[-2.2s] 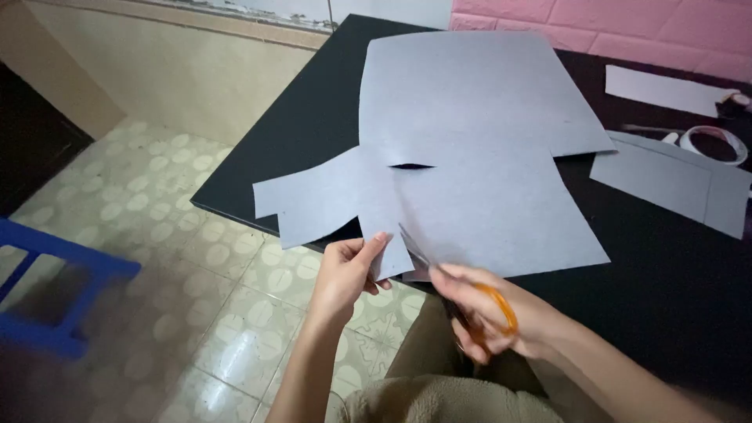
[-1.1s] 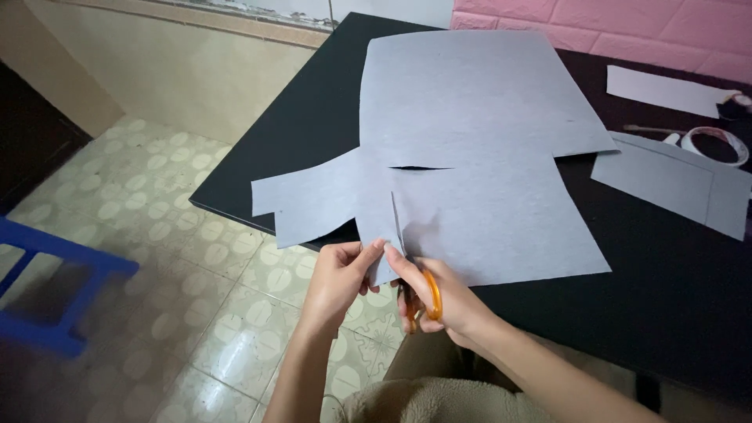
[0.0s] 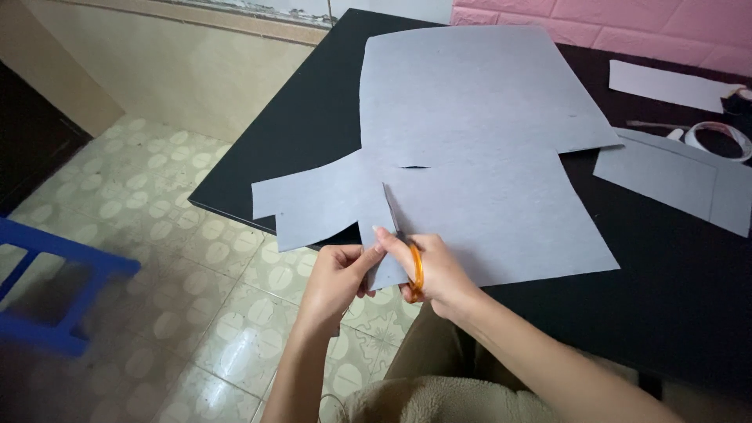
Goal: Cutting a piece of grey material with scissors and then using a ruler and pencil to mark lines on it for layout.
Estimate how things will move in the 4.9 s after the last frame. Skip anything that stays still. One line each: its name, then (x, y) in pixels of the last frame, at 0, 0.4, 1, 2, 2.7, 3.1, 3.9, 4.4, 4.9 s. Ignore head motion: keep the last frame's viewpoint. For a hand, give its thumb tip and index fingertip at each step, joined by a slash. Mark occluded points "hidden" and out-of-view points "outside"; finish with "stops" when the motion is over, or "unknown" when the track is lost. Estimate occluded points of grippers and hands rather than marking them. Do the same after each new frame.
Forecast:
orange-handled scissors: (402, 237) (394, 211) (396, 212) (532, 174) (442, 243) (466, 172) (411, 165) (457, 171) (547, 137)
large grey sheet: (468, 103) (468, 100) (469, 100) (467, 103) (466, 96) (459, 94) (459, 94) (459, 94) (453, 91)
grey rectangular piece: (505, 221) (506, 223) (509, 225) (490, 233) (472, 246) (459, 261) (461, 264) (460, 266) (390, 215)
left hand: (384, 246)/(374, 279) (389, 251)/(379, 281) (391, 257)/(377, 288) (381, 224)/(379, 191) (404, 195)/(375, 188) (390, 209)/(379, 166) (388, 217)/(393, 202) (386, 204)/(402, 196) (323, 153)/(333, 137)
right hand: (377, 228)/(383, 263) (370, 204)/(384, 243) (374, 208)/(385, 236) (505, 198)/(522, 191) (424, 255)/(433, 271) (459, 192)/(460, 192) (408, 183)/(432, 184) (458, 201)/(457, 198) (532, 171)/(533, 127)

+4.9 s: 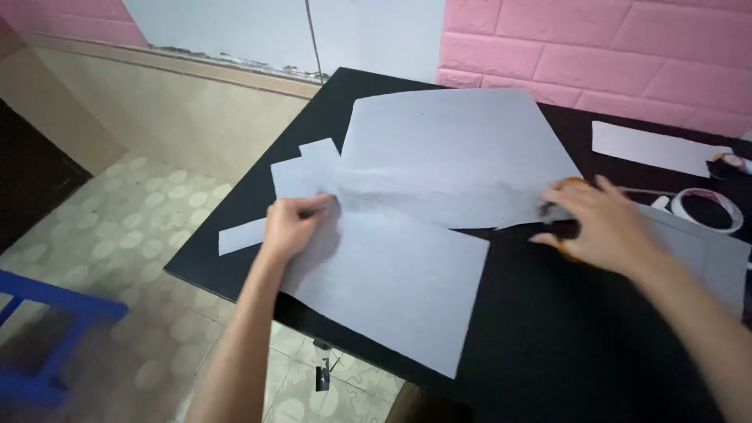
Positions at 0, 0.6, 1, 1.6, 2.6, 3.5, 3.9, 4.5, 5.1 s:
orange-handled scissors: (550, 211) (447, 171) (466, 172) (718, 229) (679, 257) (721, 314) stops
large grey sheet: (452, 159) (449, 136) (447, 147) (440, 153) stops
grey rectangular piece: (385, 282) (384, 262) (383, 272) (511, 330) (557, 343) (554, 353) (554, 356) stops
small black and grey piece: (696, 256) (696, 256) (696, 256) (696, 256) (486, 154) (480, 171) stops
left hand: (320, 215)/(330, 199) (314, 213)/(310, 197) (318, 212)/(316, 198) (432, 245)/(449, 240) (463, 157)/(480, 154) (574, 413)/(588, 341) outside/(578, 343) (577, 419)/(586, 341) (568, 371)/(579, 332)
right hand: (535, 245)/(536, 198) (439, 202)/(446, 162) (453, 204)/(464, 169) (701, 253)/(731, 230) (652, 319)/(690, 248) (708, 350)/(695, 320) (564, 406)/(572, 350) (664, 402)/(654, 349) (654, 397)/(643, 346)

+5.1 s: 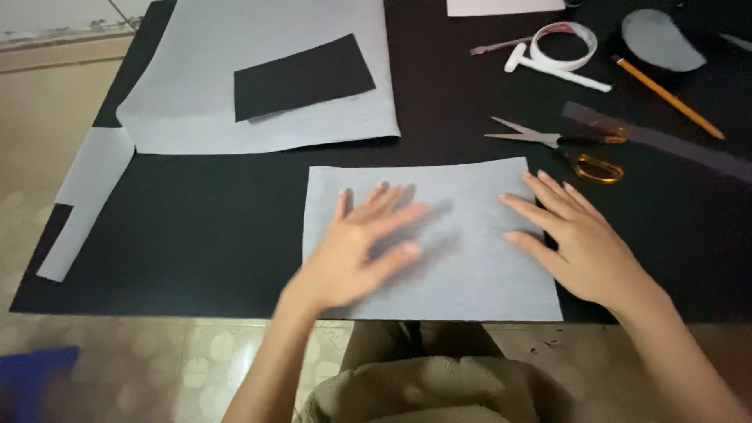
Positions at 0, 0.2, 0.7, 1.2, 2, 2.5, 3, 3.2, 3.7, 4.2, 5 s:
left hand: (417, 251)/(430, 209) (351, 239)/(354, 196) (358, 274)/(348, 195) (357, 297)/(348, 193) (353, 295)/(348, 192) (354, 294)/(347, 191) (355, 292)/(345, 191) (355, 293)/(345, 191) (354, 291)/(345, 190) (488, 280)/(478, 217) (374, 266)/(338, 204)
right hand: (513, 238)/(500, 197) (514, 240)/(502, 198) (509, 259)/(505, 197) (541, 211)/(539, 184) (483, 271)/(475, 199) (489, 262)/(478, 200) (492, 262)/(482, 200) (492, 260)/(482, 201) (453, 281)/(460, 212) (480, 287)/(476, 221) (466, 281)/(470, 218)

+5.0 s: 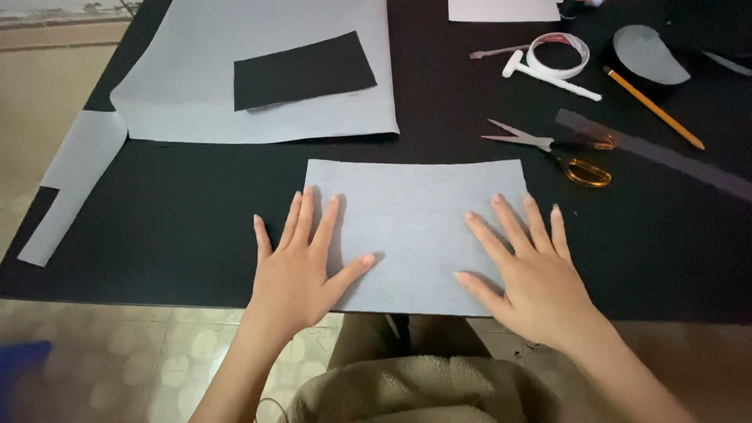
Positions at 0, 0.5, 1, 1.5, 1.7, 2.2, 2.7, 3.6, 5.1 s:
left hand: (372, 260)/(337, 197) (450, 328)/(460, 306) (455, 321)/(465, 313) (453, 321)/(464, 313) (453, 322)/(464, 314) (454, 316)/(464, 312) (451, 317)/(464, 313) (360, 262)/(380, 222) (513, 272)/(531, 225)
right hand: (461, 277)/(467, 216) (468, 280)/(466, 216) (527, 306)/(500, 260) (533, 324)/(510, 280) (532, 329)/(510, 281) (531, 332)/(510, 277) (509, 333)/(487, 264) (515, 320)/(488, 273) (516, 309)/(496, 278)

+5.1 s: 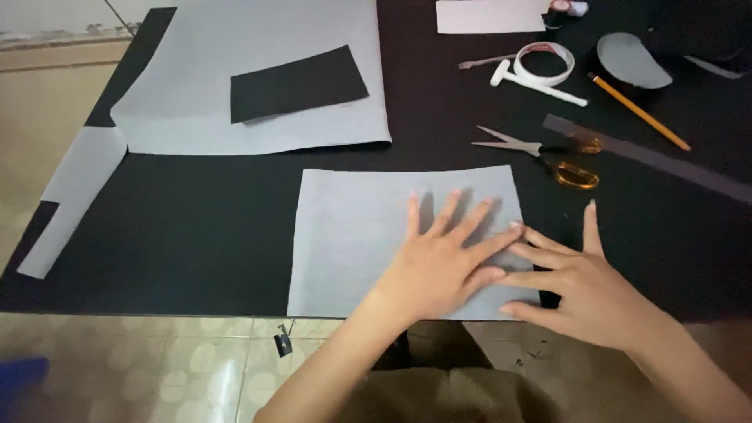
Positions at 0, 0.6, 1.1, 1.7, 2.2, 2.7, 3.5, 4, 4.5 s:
clear purple ruler: (656, 161) (656, 161) (671, 171) (672, 192) (652, 195) (498, 229) (510, 261) (527, 274) (528, 272)
left hand: (504, 274)/(520, 228) (413, 262)/(386, 183) (411, 261)/(386, 184) stops
right hand: (509, 313)/(489, 282) (618, 216)/(604, 208) (685, 189)/(685, 159) (670, 202)/(694, 193) (653, 188)/(654, 206) (486, 229)/(505, 258) (505, 278)/(491, 231) (519, 292)/(505, 245) (516, 296)/(505, 246)

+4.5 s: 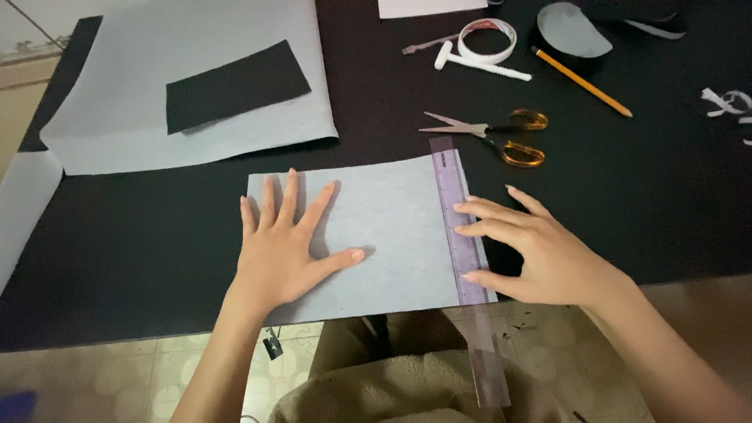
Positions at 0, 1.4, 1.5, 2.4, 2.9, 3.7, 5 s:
yellow pencil: (583, 82) (583, 82) (583, 82) (637, 116) (522, 247) stops
left hand: (361, 254)/(334, 183) (475, 302)/(454, 191) (475, 304)/(455, 192) (475, 302)/(455, 195) (476, 303)/(454, 195) (472, 314)/(456, 201) (473, 314)/(455, 200)
right hand: (468, 282)/(454, 234) (478, 261)/(453, 228) (512, 202)/(500, 176) (586, 118)/(594, 115) (480, 227)/(469, 196) (480, 226)/(465, 199) (477, 227)/(463, 200)

